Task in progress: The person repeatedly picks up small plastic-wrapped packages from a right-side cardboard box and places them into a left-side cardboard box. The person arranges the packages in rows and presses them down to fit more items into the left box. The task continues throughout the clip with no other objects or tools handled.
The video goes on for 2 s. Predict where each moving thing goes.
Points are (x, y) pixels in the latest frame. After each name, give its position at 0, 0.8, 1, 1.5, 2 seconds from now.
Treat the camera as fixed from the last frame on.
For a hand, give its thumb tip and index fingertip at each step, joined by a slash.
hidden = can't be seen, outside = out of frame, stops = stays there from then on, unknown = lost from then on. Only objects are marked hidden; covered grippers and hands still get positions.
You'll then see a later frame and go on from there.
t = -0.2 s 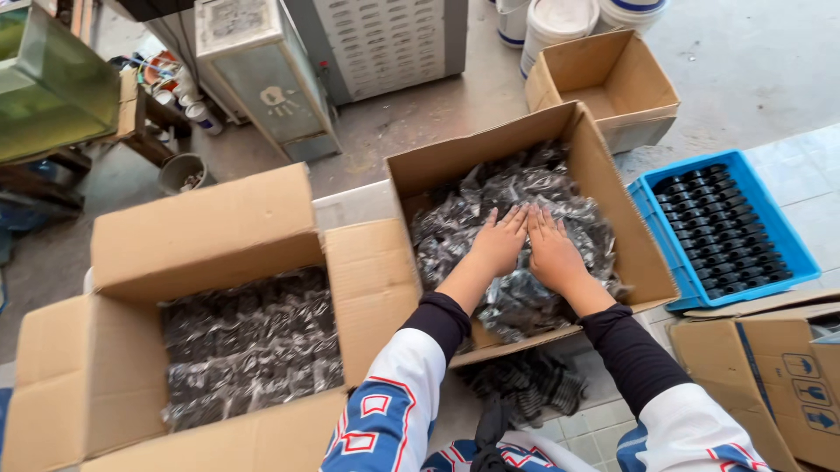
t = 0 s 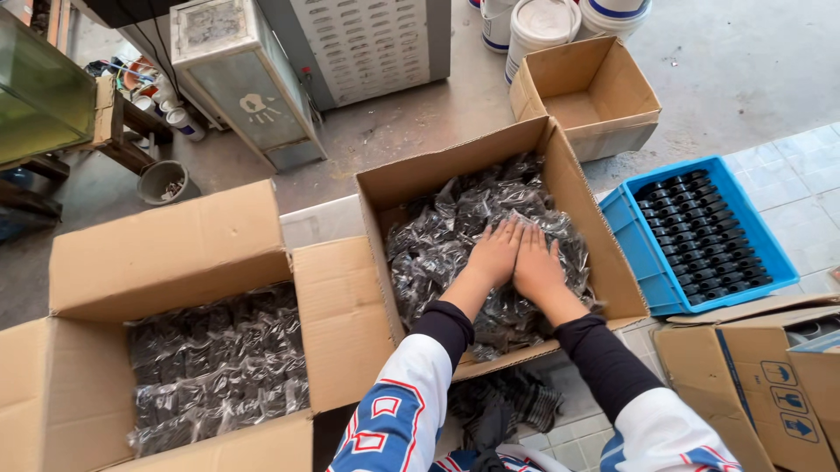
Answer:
small plastic-wrapped package: hidden (517, 208) (507, 210) (289, 247) (119, 336)
left hand: (515, 259)/(528, 224) (519, 242)/(524, 208) (501, 254)/(518, 209) (293, 287)/(285, 254) (142, 384)/(118, 336)
right hand: (521, 271)/(526, 228) (521, 238)/(522, 206) (508, 227)/(519, 204) (300, 277)/(293, 246) (145, 377)/(121, 329)

